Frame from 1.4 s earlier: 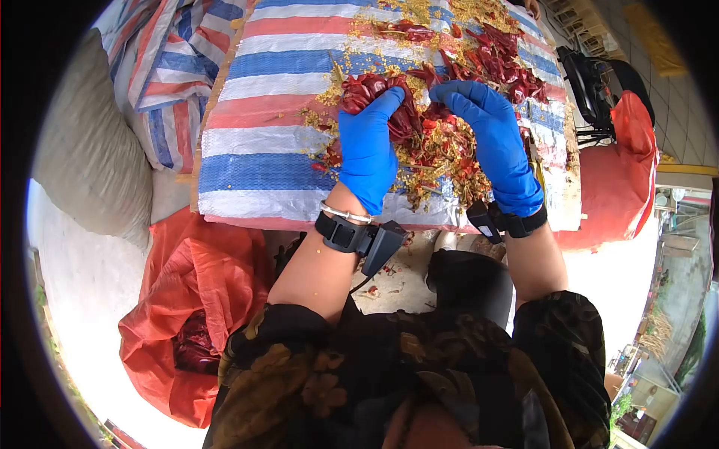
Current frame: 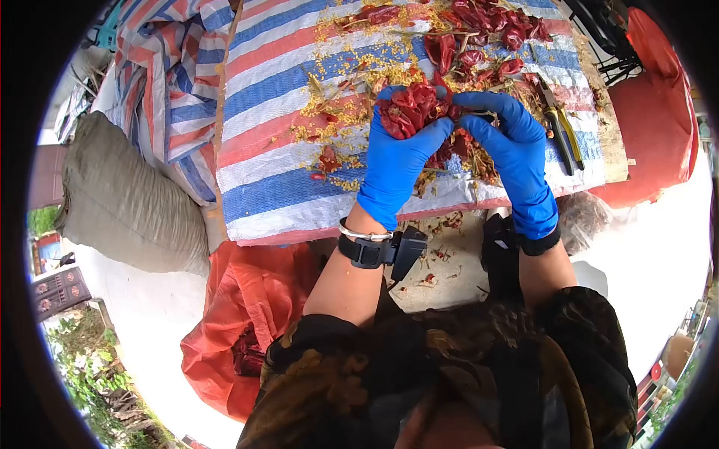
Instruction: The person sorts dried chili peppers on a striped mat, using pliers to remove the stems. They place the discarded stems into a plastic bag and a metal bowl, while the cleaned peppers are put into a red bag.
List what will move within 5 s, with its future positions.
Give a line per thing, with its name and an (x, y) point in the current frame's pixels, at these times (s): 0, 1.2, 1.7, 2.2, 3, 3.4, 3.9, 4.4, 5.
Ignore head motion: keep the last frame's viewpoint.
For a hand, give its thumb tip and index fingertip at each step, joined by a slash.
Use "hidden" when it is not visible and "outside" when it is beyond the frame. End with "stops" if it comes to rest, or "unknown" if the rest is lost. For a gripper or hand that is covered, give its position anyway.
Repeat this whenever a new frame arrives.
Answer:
bunch of dried red chili peppers: (413, 110) (435, 121) (392, 101) (385, 96) (381, 95) (416, 95) (446, 108) (440, 110) (435, 105)
long dark red dried chili: hidden hidden (459, 91) (459, 91) (477, 88) (459, 96) hidden hidden hidden
left hand: (443, 123)/(430, 92) (467, 137)/(448, 103) (425, 117)/(417, 97) (410, 91)/(395, 77) (414, 97)/(390, 69) (452, 112)/(443, 83) (476, 140)/(452, 88) (473, 144)/(466, 104) (463, 123)/(453, 88)
right hand: (469, 124)/(466, 100) (493, 113)/(470, 100) (476, 120)/(477, 92) (516, 98)/(513, 71) (510, 83)/(493, 74) (496, 103)/(479, 86) (501, 114)/(488, 101) (494, 94)/(476, 90) (495, 101)/(487, 77)

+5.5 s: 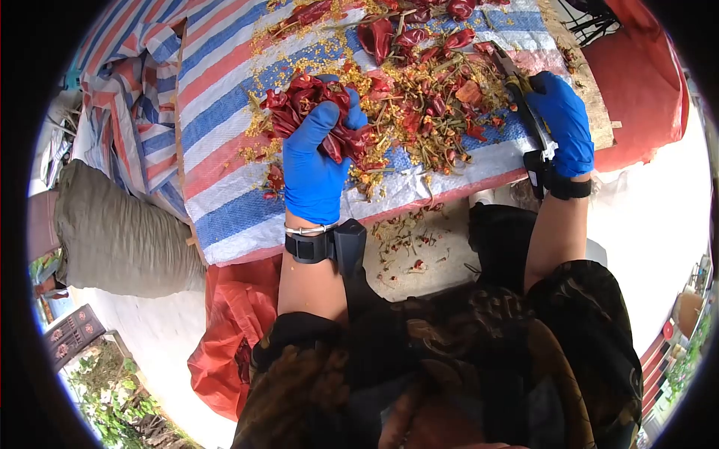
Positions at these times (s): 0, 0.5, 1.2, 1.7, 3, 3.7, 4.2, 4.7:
bunch of dried red chili peppers: (315, 112) (317, 120) (302, 124) (282, 125) (287, 125) (251, 133) (279, 121) (275, 119)
pliers with yellow and black handles: (518, 88) (522, 88) (526, 63) (401, 163) (391, 172) (393, 177) (389, 176) (380, 169)
left hand: (329, 109)/(331, 88) (318, 117)/(327, 90) (285, 110)/(332, 92) (275, 111)/(293, 97) (303, 106)/(303, 97) (243, 114)/(248, 111) (290, 102)/(292, 91) (300, 103)/(291, 92)
right hand: (534, 91)/(537, 78) (535, 86)/(537, 75) (563, 98)/(515, 76) (452, 220)/(396, 202) (414, 160)/(435, 199) (413, 192)/(409, 221) (431, 166)/(416, 222) (414, 148)/(420, 202)

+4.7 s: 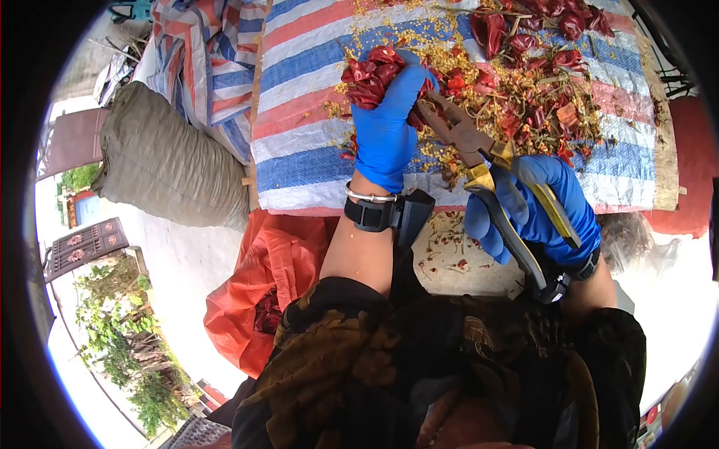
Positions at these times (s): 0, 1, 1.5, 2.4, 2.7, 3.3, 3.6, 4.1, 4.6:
pliers with yellow and black handles: (490, 166) (484, 165) (482, 150) (492, 166) (490, 170) (489, 162) (494, 169) (485, 170) (499, 161)
left hand: (416, 73)/(407, 59) (406, 70)/(397, 52) (418, 64)/(409, 52) (403, 65)/(408, 64) (412, 68)/(416, 62) (402, 59)/(389, 49) (391, 69)/(387, 52) (419, 75)/(414, 60) (413, 73)/(401, 60)
right hand: (526, 156)/(520, 211) (528, 158)/(506, 216) (519, 136)/(526, 190) (536, 164)/(515, 225) (532, 161)/(510, 228) (518, 160)/(521, 206) (533, 164)/(517, 226) (525, 160)/(515, 215) (539, 164)/(526, 201)

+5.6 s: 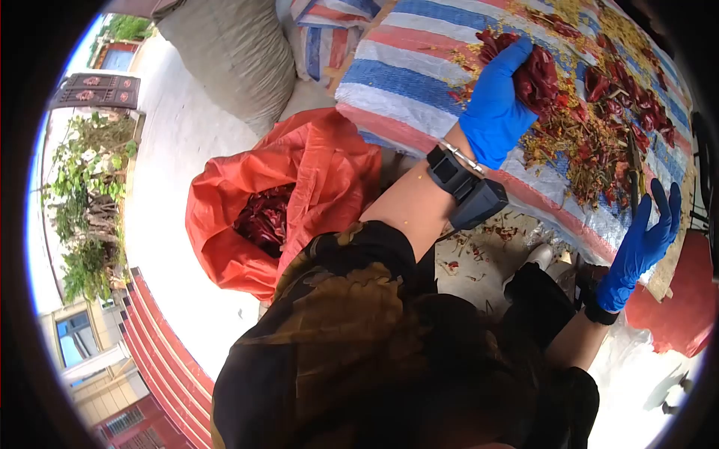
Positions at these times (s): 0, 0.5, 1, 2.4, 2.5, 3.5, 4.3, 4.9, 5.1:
bunch of dried red chili peppers: (526, 72) (249, 205) (242, 240) hidden hidden hidden hidden hidden hidden
left hand: (522, 45)/(527, 45) (216, 197)/(226, 173) (228, 238)/(237, 225) (253, 211)/(239, 196) (255, 213)/(245, 199) (250, 272)/(261, 259) (602, 189)/(609, 182) (594, 133)/(597, 126) (585, 111)/(589, 105)
right hand: (649, 196)/(657, 181) (661, 325)/(673, 297) (587, 425)/(606, 404) (562, 391)/(570, 374) (561, 391)/(569, 373) (537, 405)/(544, 393) (646, 242)/(654, 222) (627, 96)/(622, 77) (610, 88)/(601, 64)

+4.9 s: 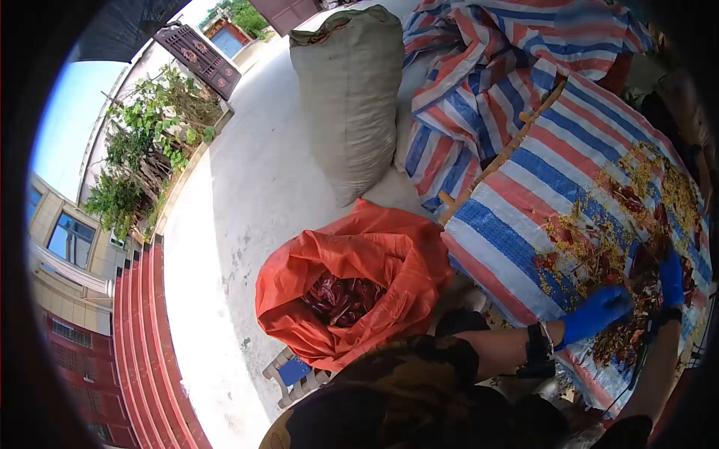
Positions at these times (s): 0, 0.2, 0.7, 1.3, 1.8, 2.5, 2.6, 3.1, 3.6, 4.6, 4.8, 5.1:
small dried red chili: hidden hidden (641, 285) (636, 290) (632, 301) (627, 315) (626, 314) (605, 265) (601, 259) (615, 279) (614, 294) (613, 315)
plump dried red chili: hidden hidden (633, 257) (633, 257) (633, 257) (633, 257) (633, 257) (633, 257) (633, 258) (617, 263) (618, 286) (618, 314)
left hand: (624, 310)/(628, 304) (623, 294)/(628, 289) (634, 291)/(638, 271) (636, 287)/(636, 280) (634, 305)/(629, 304) (635, 295)/(631, 305) (633, 292)/(631, 303) (606, 240)/(611, 267) (605, 237)/(608, 242) (634, 285)/(633, 274) (630, 303)/(630, 289) (621, 327)/(627, 319)
right hand: (663, 261)/(664, 243) (651, 260)/(651, 237) (646, 300)/(654, 280) (630, 312)/(627, 310) (629, 316)/(623, 317) (637, 312)/(631, 341) (638, 313)/(630, 340) (637, 315)/(625, 322) (620, 287)/(629, 271) (624, 316)/(626, 303) (632, 313)/(651, 294) (639, 313)/(642, 306)

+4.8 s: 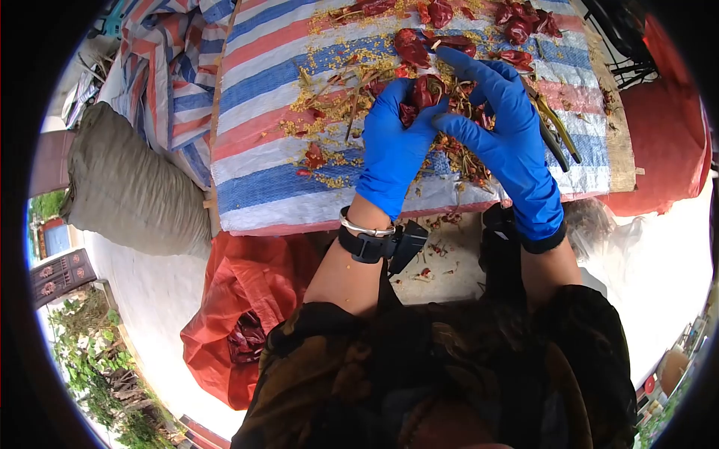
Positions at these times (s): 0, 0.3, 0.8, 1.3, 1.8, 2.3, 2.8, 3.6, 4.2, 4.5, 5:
small dried red chili: (406, 114) (435, 134) (430, 130) (410, 120) (390, 111) (392, 112) (402, 109) (365, 101) (390, 102) (398, 103) hidden
plump dried red chili: (427, 92) (457, 117) (453, 107) (468, 122) (397, 80) (399, 81) (411, 87) (363, 78) (396, 79) (406, 77) (430, 96)
slender dark red dried chili: hidden hidden hidden hidden (451, 43) (451, 43) (438, 58) (436, 50) (436, 74) (444, 90) (451, 93)
left hand: (441, 102)/(426, 87) (463, 135)/(463, 119) (468, 123)/(460, 112) (473, 133)/(466, 118) (418, 91)/(408, 73) (420, 90)/(412, 73) (441, 91)/(429, 66) (394, 76)/(382, 70) (425, 82)/(398, 55) (430, 84)/(422, 74) (457, 109)/(442, 86)
right hand: (445, 115)/(452, 67) (465, 102)/(460, 90) (494, 70)/(470, 75) (525, 63)/(502, 60) (453, 91)/(451, 74) (460, 85)/(454, 70) (514, 63)/(476, 54) (451, 83)/(448, 73) (465, 71)/(459, 74) (475, 73)/(452, 65) (466, 84)/(459, 70)

